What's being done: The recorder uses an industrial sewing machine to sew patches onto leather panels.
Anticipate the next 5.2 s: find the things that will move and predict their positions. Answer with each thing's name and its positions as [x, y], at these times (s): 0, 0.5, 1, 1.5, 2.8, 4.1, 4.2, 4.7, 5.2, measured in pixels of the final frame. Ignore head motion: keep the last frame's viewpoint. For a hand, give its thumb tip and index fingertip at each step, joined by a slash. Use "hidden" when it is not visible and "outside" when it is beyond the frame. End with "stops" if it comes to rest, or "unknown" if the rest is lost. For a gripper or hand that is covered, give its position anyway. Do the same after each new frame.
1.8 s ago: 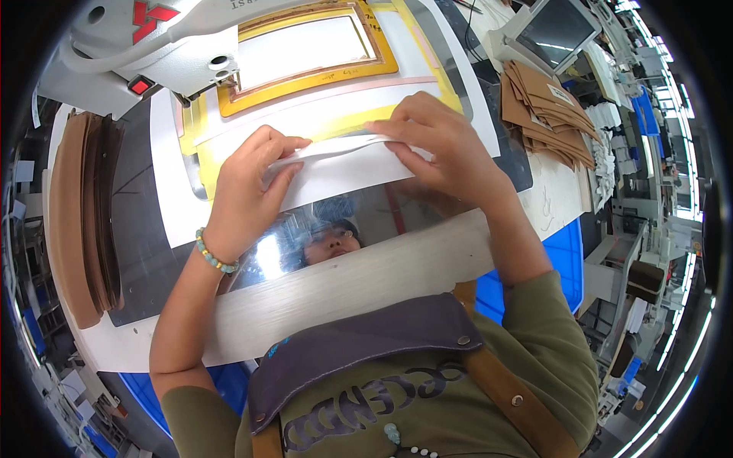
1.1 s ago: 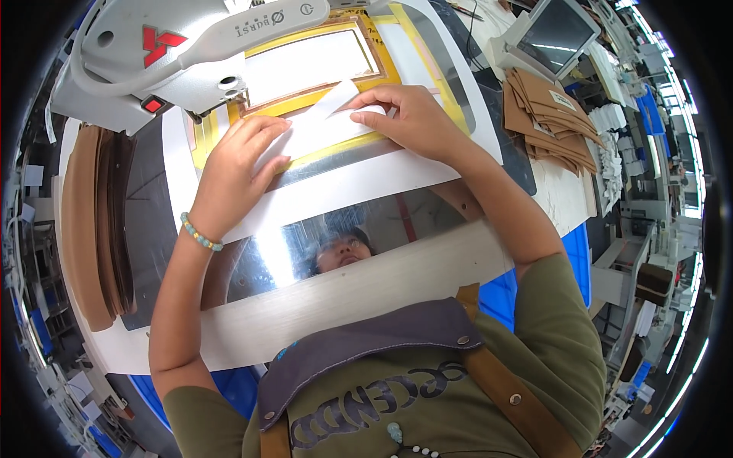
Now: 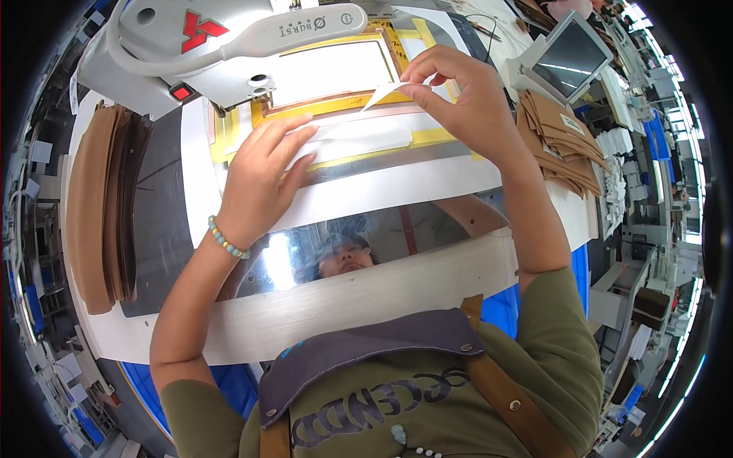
single white strip: [370, 103] [389, 132] [359, 178] [318, 90] [336, 93] stops
left hand: [305, 159]/[316, 128] [322, 156]/[322, 151] [344, 188]/[344, 182] [258, 166]/[252, 132] [269, 156]/[255, 124] [268, 152]/[257, 123] [269, 151]/[257, 123] [275, 150]/[263, 121] [258, 126]/[245, 128]
right hand: [403, 91]/[413, 87] [454, 131]/[458, 134] [370, 187]/[365, 170] [345, 80]/[344, 81] [387, 83]/[387, 83] [394, 60]/[396, 69] [392, 69]/[393, 77] [297, 87]/[291, 97] [439, 76]/[416, 69]

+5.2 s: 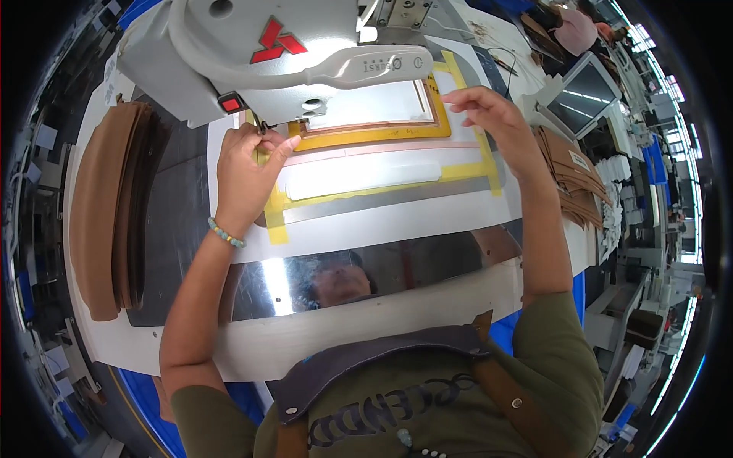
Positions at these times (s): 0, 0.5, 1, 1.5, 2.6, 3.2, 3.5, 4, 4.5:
large brown leather panel: hidden hidden hidden hidden [84, 211] [134, 206] [167, 201] [185, 195] [183, 191]
left hand: [290, 145]/[275, 144] [250, 131]/[247, 137] [176, 160]/[179, 152] [212, 210]/[215, 199] [86, 167]/[92, 166] [181, 205]/[188, 180] [211, 224]/[219, 204] [201, 156]/[197, 131] [182, 277]/[175, 260]
right hand: [471, 114]/[450, 105] [588, 181]/[579, 169] [578, 175]/[581, 165] [561, 157]/[563, 148] [505, 455]/outside [346, 229]/[328, 217] [293, 195]/[275, 182] [280, 183]/[275, 178] [290, 179]/[285, 175]

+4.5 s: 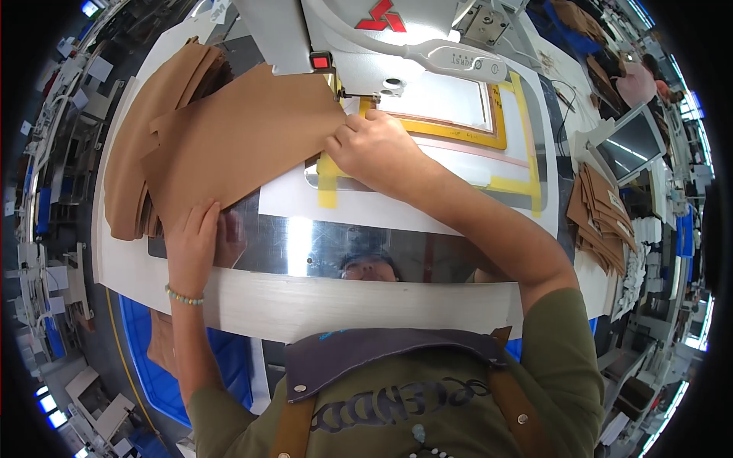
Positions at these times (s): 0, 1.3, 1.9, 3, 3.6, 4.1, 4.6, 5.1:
large brown leather panel: [243, 137] [440, 106] [435, 103] [436, 104] [437, 101] [540, 126] stops
brown patch with white label: [611, 201] [611, 201] [611, 201] [611, 201] [611, 201] [600, 195] [591, 134] [414, 96]
left hand: [217, 220]/[215, 202] [312, 157]/[320, 120] [308, 147]/[314, 117] [309, 159]/[318, 128] [303, 155]/[313, 130] outside/[518, 456] outside [310, 163]/[318, 147]
right hand: [350, 153]/[346, 148] [504, 181]/[520, 155] [508, 181]/[520, 152] [505, 181]/[512, 154] [502, 181]/[510, 158] [606, 192]/[607, 192] [591, 125]/[592, 128] [425, 84]/[422, 90]

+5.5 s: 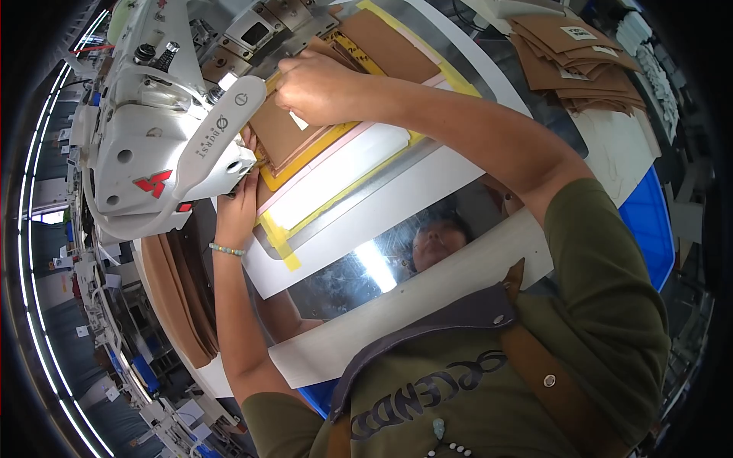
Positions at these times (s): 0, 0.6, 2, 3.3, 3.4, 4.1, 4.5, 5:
brown patch with white label: [297, 118] [298, 119] [303, 102] [335, 166] [336, 167] [342, 151] stops
left hand: [254, 173]/[254, 153] [256, 154]/[259, 128] [252, 146]/[256, 134] [244, 209]/[248, 196] [246, 210]/[251, 197] [305, 200]/[297, 170] [307, 200]/[298, 167] [309, 198]/[299, 164]
right hand: [295, 105]/[301, 108] [295, 110]/[299, 111] [297, 140]/[279, 157] [310, 160]/[293, 170] [311, 162]/[294, 171] [401, 102]/[367, 94] [404, 111]/[374, 97] [402, 110]/[371, 102]

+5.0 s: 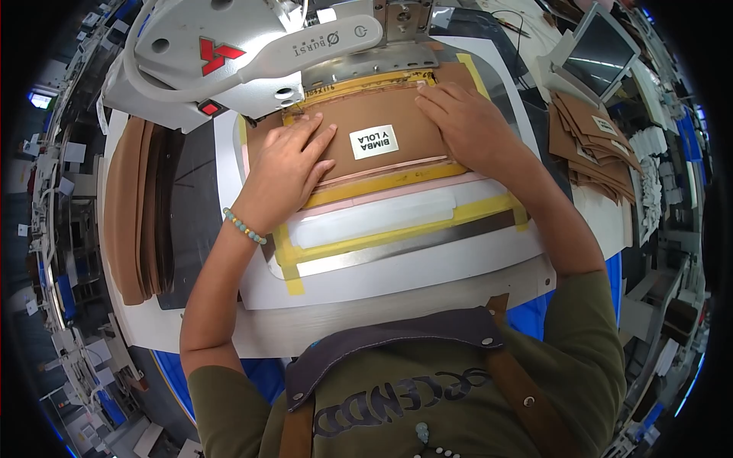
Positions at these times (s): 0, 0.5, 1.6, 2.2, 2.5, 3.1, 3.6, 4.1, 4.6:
brown patch with white label: [373, 135] [380, 137] [414, 123] [418, 123] [427, 125] [401, 131] [355, 136] [295, 129] [273, 116]
left hand: [327, 163]/[335, 126] [329, 159]/[332, 125] [400, 148]/[401, 118] [394, 139]/[397, 115] [372, 161]/[380, 139] [378, 174]/[389, 145] [358, 175]/[372, 150] [334, 164]/[342, 131] [322, 137]/[319, 113]
right hand: [444, 123]/[424, 104] [440, 121]/[419, 104] [434, 121]/[412, 106] [494, 129]/[478, 120] [478, 132]/[458, 124] [420, 149]/[398, 135] [414, 154]/[391, 145] [429, 113]/[411, 104] [423, 109]/[406, 103]

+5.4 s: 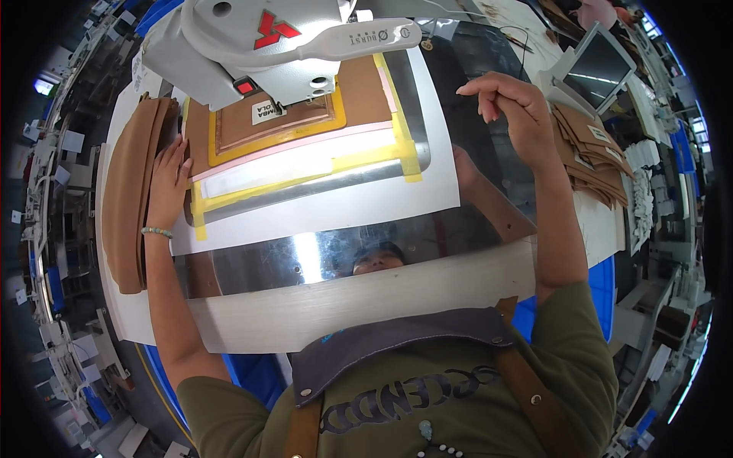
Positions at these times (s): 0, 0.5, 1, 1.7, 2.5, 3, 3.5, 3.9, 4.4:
large brown leather panel: [364, 95] [364, 95] [377, 83] [183, 269] [201, 272] [201, 284] [196, 326] [209, 372] [201, 383]
brown patch with white label: [271, 111] [271, 111] [371, 78] [187, 287] [201, 286] [204, 297] [204, 352] [221, 393] [212, 401]
left hand: [187, 161]/[185, 140] [210, 146]/[203, 121] [274, 119]/[272, 116] [205, 349]/[203, 327] [185, 305]/[181, 317] [181, 325]/[164, 342] [168, 389]/[179, 389] [202, 420]/[212, 423] [183, 419]/[175, 428]
right hand: [496, 99]/[462, 95] [433, 111]/[420, 93] [485, 119]/[478, 101] [460, 113]/[445, 99] [205, 272]/[179, 249] [202, 274]/[175, 255] [294, 457]/[255, 445] outside [399, 362]/[342, 359]

